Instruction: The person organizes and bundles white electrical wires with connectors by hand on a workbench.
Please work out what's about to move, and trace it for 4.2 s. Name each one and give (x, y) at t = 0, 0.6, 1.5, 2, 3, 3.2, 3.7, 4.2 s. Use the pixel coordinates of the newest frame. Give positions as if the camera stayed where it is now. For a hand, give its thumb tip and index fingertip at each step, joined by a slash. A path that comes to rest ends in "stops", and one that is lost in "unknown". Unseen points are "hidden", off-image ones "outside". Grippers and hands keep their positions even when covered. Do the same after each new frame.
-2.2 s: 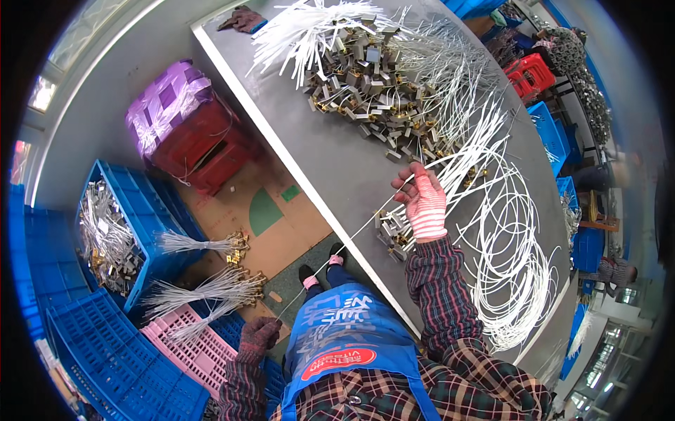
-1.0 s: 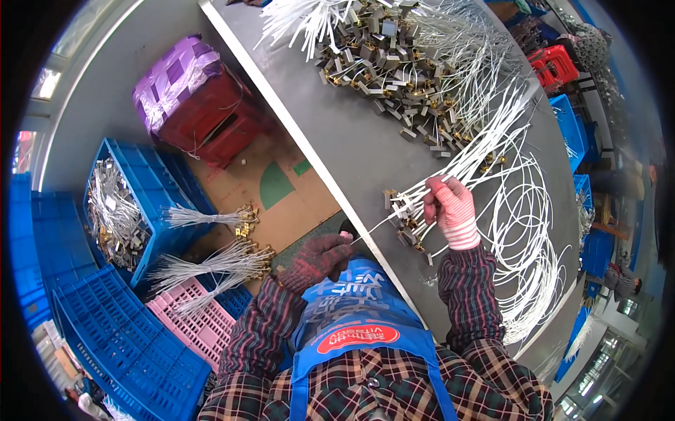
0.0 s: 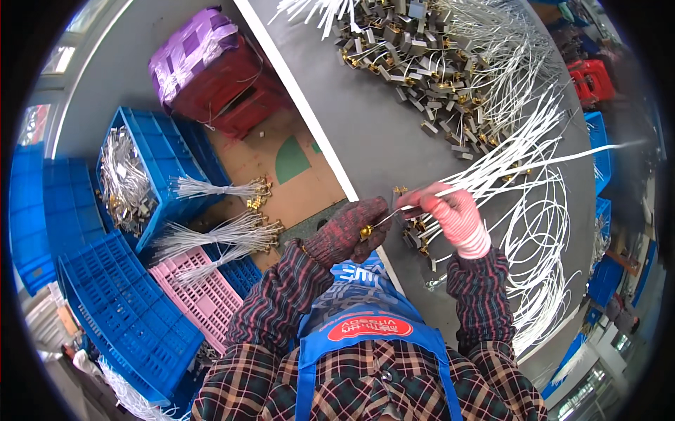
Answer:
white sleeve tube: (517, 169) (515, 190) (486, 154) hidden hidden hidden hidden hidden
white sleeve tube: hidden hidden hidden (553, 195) (463, 130) (450, 134) (421, 136) (423, 141)
thin wire with brass connector: hidden hidden hidden hidden (417, 147) (402, 157) (325, 241) (323, 242)
left hand: (378, 202)/(378, 231) (375, 194)/(375, 220) (431, 195)/(423, 195) (441, 178)/(432, 168) (390, 189)/(391, 192) (373, 213)/(366, 216) (297, 286)/(298, 288) (287, 281)/(290, 281)
right hand: (433, 196)/(419, 201) (471, 193)/(456, 194) (480, 227)/(486, 223) (526, 204)/(527, 197) (446, 225)/(433, 218) (391, 221)/(379, 222) (365, 203)/(354, 199) (385, 178)/(377, 176)

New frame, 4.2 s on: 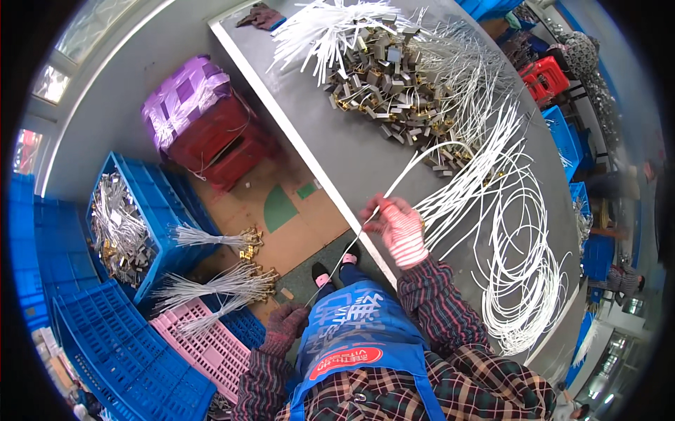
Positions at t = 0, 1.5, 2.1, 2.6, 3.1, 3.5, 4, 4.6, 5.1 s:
white sleeve tube: (413, 163) (438, 188) (440, 180) (440, 177) (446, 175) (450, 166) (477, 164) (482, 160) (463, 150)
thin wire with brass connector: (332, 272) (345, 276) (345, 264) (344, 263) (353, 256) (364, 264) (369, 265) (377, 253) (405, 211)
left hand: (303, 313)/(305, 314) (315, 306)/(321, 309) (320, 289)/(323, 290) (320, 281)/(321, 277) (331, 279)/(333, 279) (339, 289)/(343, 296) (360, 275)/(363, 282) (376, 235)/(384, 256) (403, 215)/(406, 228)
right hand: (387, 199)/(378, 199) (398, 230)/(391, 235) (399, 219)/(396, 222) (409, 219)/(403, 221) (398, 223)/(397, 219) (427, 204)/(422, 204) (424, 214)/(419, 216) (416, 212)/(413, 216) (460, 192)/(467, 192)

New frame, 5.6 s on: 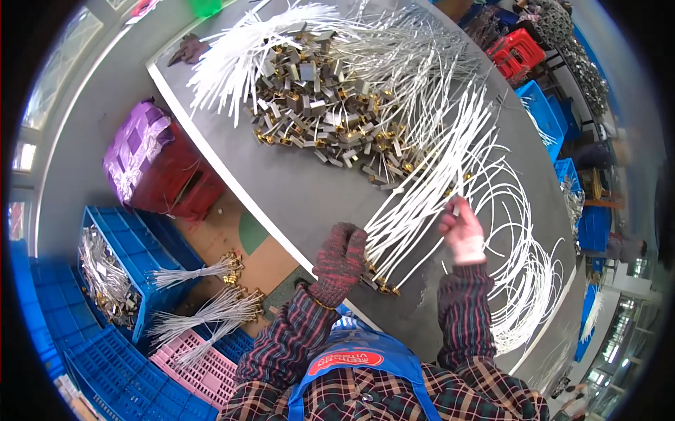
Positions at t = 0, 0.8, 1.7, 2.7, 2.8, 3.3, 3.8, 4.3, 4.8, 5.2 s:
white sleeve tube: hidden (554, 66) (358, 94) (324, 129) (319, 136) (374, 138) (367, 141) (340, 193) (352, 214) (385, 198)
thin wire with brass connector: hidden hidden (322, 154) (296, 287) (294, 285) (314, 270) (316, 274) (296, 318) (281, 323) (295, 305)
left hand: (360, 236)/(357, 234) (356, 146)/(351, 126) (322, 174)/(321, 168) (258, 372)/(259, 374) (262, 358)/(265, 357) (261, 357)/(265, 355) (258, 358)/(262, 358) (269, 357)/(276, 357) (274, 332)/(282, 334) (290, 316)/(295, 320)

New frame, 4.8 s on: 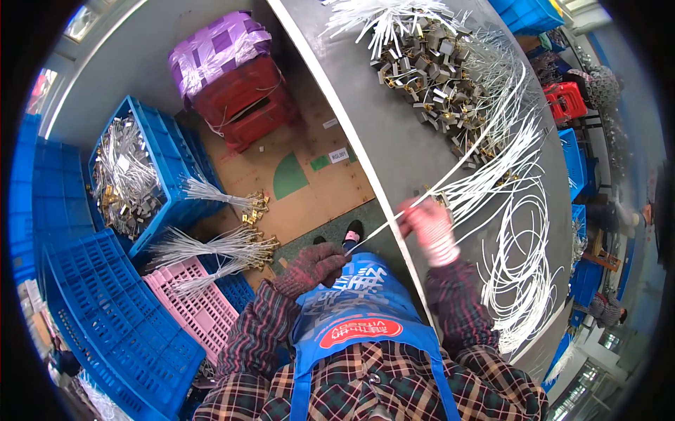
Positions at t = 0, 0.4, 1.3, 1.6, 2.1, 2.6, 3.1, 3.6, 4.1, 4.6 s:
bundle of white sleeved wires: (494, 177) (494, 177) (494, 177) (495, 176) (490, 184) (468, 176) (433, 217) (550, 162) (545, 86) (512, 76)
white sleeve tube: (464, 160) (492, 155) (499, 164) hidden hidden hidden hidden hidden hidden hidden
thin wire with brass connector: (351, 250) (377, 231) hidden hidden hidden hidden hidden hidden hidden hidden
left hand: (342, 257)/(346, 263) (372, 240)/(368, 249) (453, 194)/(445, 196) (459, 196)/(446, 181) (483, 208)/(471, 194) (446, 203)/(439, 202) (347, 268)/(339, 263) (491, 210)/(487, 187) (548, 146)/(535, 103) (540, 120)/(531, 85)
right hand: (410, 209)/(405, 211) (435, 197)/(430, 200) (492, 221)/(484, 222) (485, 216)/(474, 208) (473, 207)/(468, 197) (453, 211)/(449, 202) (475, 200)/(460, 183) unknown

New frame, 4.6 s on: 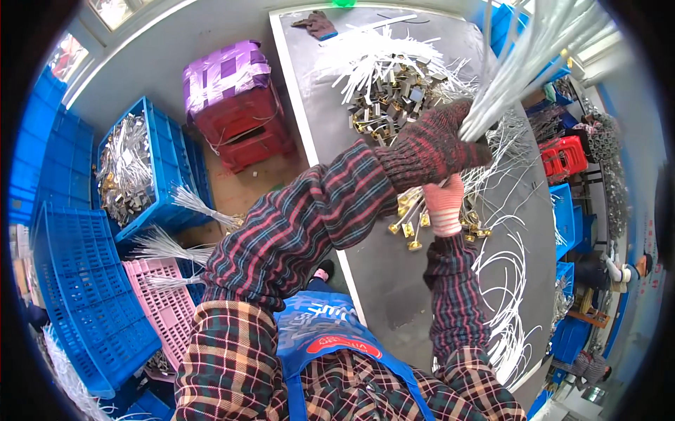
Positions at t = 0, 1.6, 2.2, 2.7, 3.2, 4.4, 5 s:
bundle of white sleeved wires: (480, 121) (483, 148) (511, 183) (502, 177) (493, 140) (488, 156) (490, 126)
white tie strip: hidden hidden hidden hidden (429, 92) (446, 99) (452, 121)
left hand: (486, 163)/(482, 127) (492, 191)/(490, 164) (508, 208)/(507, 177) (489, 180)/(480, 164) (482, 151)/(475, 100) (475, 158)/(474, 165) (452, 145)/(444, 136)
right hand: (417, 183)/(422, 164) (413, 206)/(434, 173) (426, 191)/(426, 175) (431, 84)/(438, 87) (480, 135)/(479, 131) (517, 105)/(498, 103) (475, 134)/(469, 111)

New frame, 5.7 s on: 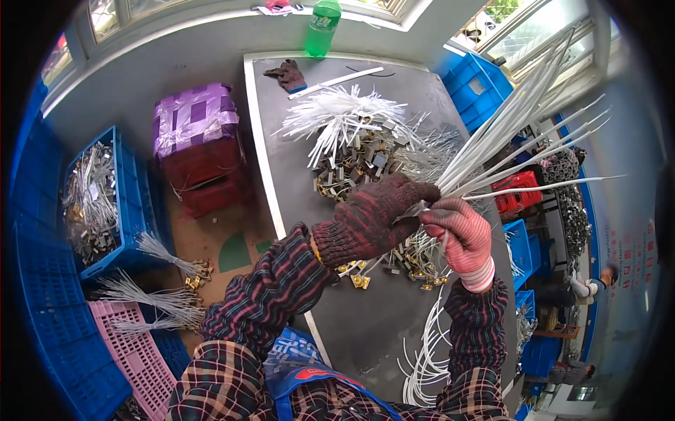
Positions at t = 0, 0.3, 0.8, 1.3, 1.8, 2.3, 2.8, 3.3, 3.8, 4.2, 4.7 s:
bundle of white sleeved wires: (448, 187) (444, 186) (444, 189) (446, 189) (438, 186) (433, 185) (433, 188) (431, 174) (424, 174) (417, 165) (442, 158)
white tie strip: (420, 210) (444, 220) (448, 232) (452, 244) (433, 243) (437, 241) (430, 241) (429, 216) (418, 208) (392, 198) hidden
left hand: (418, 219)/(435, 195) (415, 214)/(423, 197) (418, 209)/(426, 203) (415, 223)/(418, 205) (416, 210)/(416, 207) (413, 213)/(407, 201) (404, 206)/(414, 203) (405, 156)/(412, 164) (374, 142)/(386, 152) (381, 170)/(392, 171) (416, 192)/(414, 171)
right hand: (433, 229)/(428, 217) (438, 217)/(433, 206) (437, 236)/(430, 228) (431, 239)/(426, 227) (421, 231)/(428, 204) (425, 235)/(435, 216) (422, 235)/(428, 212) (442, 235)/(437, 240) (427, 235)/(410, 221) (423, 202)/(412, 178) (445, 197)/(435, 185)

